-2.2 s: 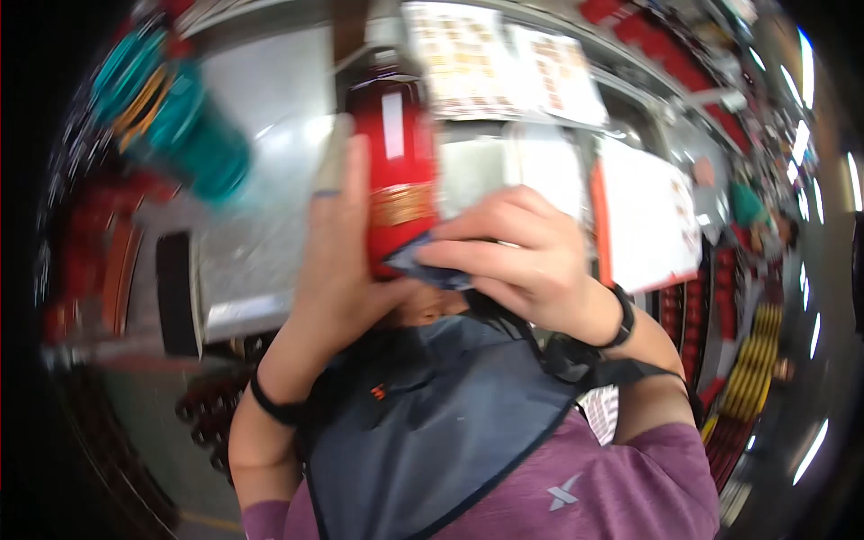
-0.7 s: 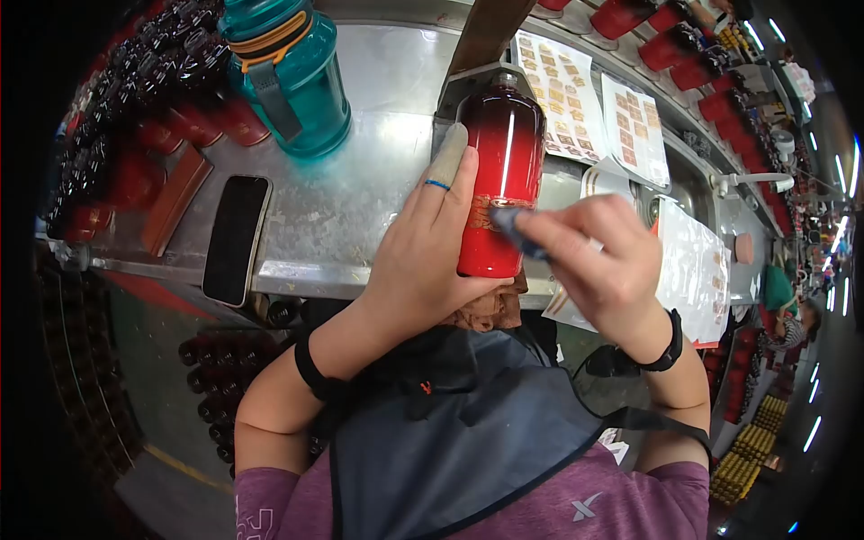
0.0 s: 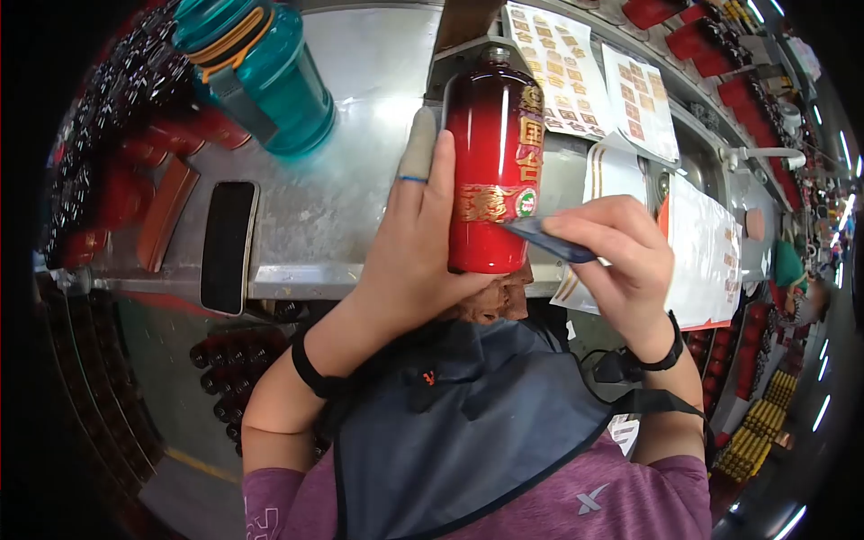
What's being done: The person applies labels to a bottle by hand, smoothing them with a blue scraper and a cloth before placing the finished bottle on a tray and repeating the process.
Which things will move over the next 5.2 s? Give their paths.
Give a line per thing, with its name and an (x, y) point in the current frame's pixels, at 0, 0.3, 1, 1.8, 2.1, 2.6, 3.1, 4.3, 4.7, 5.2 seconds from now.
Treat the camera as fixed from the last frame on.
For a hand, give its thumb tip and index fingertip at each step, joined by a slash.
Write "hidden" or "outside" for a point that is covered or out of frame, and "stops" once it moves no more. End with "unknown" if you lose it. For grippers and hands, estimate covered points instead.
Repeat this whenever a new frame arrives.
blue scraper: (547, 239) (558, 215) (531, 231) (558, 277) (708, 259) (665, 234) (617, 223) hidden hidden hidden
backing sheet with long gold strips: (614, 178) (614, 178) (614, 178) (614, 178) (614, 178) (651, 249) (614, 251) (604, 238) stops
left hand: (497, 262)/(451, 128) (499, 264)/(452, 132) (501, 259)/(443, 128) (487, 261)/(473, 159) (468, 254)/(507, 212) (480, 266)/(500, 197) (480, 276)/(458, 169) (405, 188)/(409, 137) (398, 169)/(402, 125) (330, 200)/(336, 157)
right hand: (576, 247)/(560, 216) (574, 241)/(559, 208) (570, 238)/(544, 211) (577, 288)/(570, 248) (722, 239)/(708, 233) (653, 196)/(656, 193) (601, 185)/(618, 171) (728, 301)/(724, 315) (727, 316)/(724, 326) (729, 317)/(724, 322)

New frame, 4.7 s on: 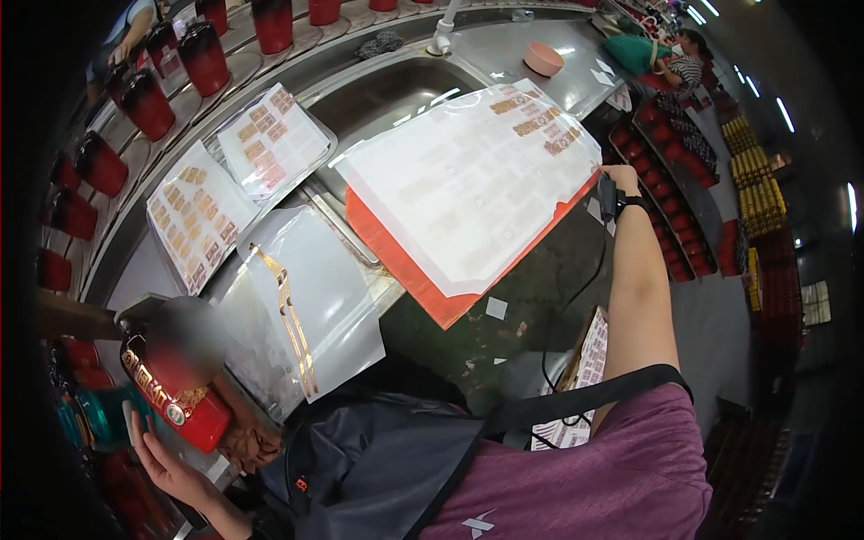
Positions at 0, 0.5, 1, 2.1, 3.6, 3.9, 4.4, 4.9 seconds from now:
blue scraper: hidden hidden (503, 183) (246, 440) (247, 434) (247, 432) (248, 423) (248, 422)
small gold text label: hidden hidden (464, 126) (204, 423) stops
left hand: (144, 438)/(134, 411) (152, 460)/(142, 436) (164, 443)/(153, 424) (201, 436)/(161, 405) (182, 434)/(167, 399) stops
right hand: (595, 164)/(603, 175) (594, 166)/(596, 175) (472, 152)/(469, 149) (208, 416)/(209, 403) (200, 418)/(194, 368) (200, 417)/(194, 368) (200, 406)/(198, 369) (196, 396)/(197, 368)

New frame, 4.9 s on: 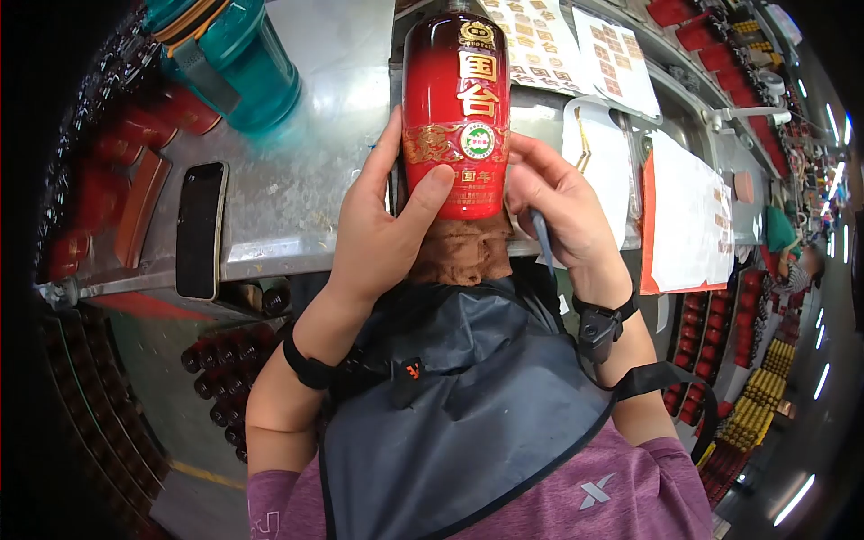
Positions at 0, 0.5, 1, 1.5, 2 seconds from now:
blue scraper: (541, 238) (543, 181) (493, 230) (491, 201) (463, 244)
left hand: (447, 170)/(408, 116) (447, 170)/(406, 116) (476, 237)/(388, 110) (473, 222)/(390, 112) (468, 220)/(390, 113)
right hand: (521, 159)/(502, 136) (542, 180)/(542, 144) (519, 235)/(498, 214) (511, 233)/(481, 213) (503, 252)/(470, 227)

